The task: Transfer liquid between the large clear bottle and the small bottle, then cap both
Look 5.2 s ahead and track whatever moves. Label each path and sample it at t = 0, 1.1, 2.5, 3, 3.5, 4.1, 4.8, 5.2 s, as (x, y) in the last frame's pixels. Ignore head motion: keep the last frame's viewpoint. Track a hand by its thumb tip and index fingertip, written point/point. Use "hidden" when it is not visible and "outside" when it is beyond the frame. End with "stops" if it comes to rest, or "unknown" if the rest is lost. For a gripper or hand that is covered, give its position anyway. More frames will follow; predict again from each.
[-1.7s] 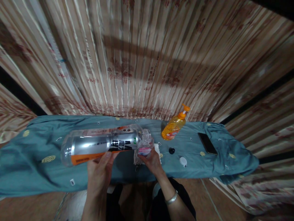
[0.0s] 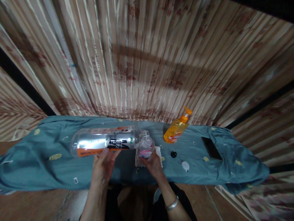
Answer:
left hand: (109, 146)/(106, 150) (110, 150)/(107, 155) (116, 149)/(113, 145) (116, 149)/(113, 151) (117, 151)/(111, 142) (115, 150)/(113, 152) (115, 152)/(114, 150) (117, 150)/(115, 151)
right hand: (141, 156)/(147, 145) (141, 157)/(148, 144) (141, 157)/(153, 141) (141, 157)/(149, 143) unknown

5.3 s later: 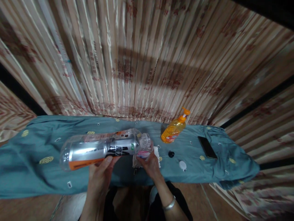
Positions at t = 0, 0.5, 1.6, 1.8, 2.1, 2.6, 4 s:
left hand: (115, 154)/(111, 152) (115, 153)/(112, 152) (113, 151)/(111, 149) (113, 151)/(110, 148) (115, 152)/(109, 151) (116, 153)/(109, 152) (117, 154)/(107, 140)
right hand: (139, 156)/(147, 143) (139, 157)/(147, 142) (167, 153)/(175, 137) (264, 161)/outside (158, 171)/(156, 163) (165, 140)/(158, 131) (143, 157)/(145, 146)

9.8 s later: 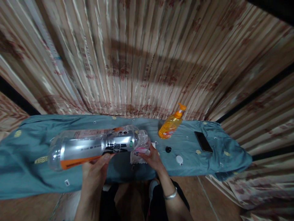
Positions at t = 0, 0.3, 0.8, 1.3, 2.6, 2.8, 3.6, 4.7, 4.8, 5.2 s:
left hand: (114, 151)/(108, 141) (114, 151)/(110, 152) (114, 151)/(106, 142) (112, 151)/(105, 141) (112, 152)/(107, 152) (112, 152)/(107, 149) (113, 151)/(108, 149) (112, 151)/(109, 147) stops

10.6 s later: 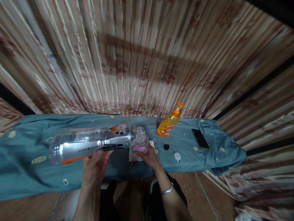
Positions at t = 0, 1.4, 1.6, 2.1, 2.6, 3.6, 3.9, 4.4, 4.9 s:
left hand: (104, 145)/(100, 138) (103, 147)/(97, 142) (103, 147)/(98, 143) (102, 147)/(99, 142) (105, 147)/(96, 138) (100, 148)/(97, 143) (101, 148)/(98, 144) (100, 148)/(96, 148) (97, 149)/(95, 147)

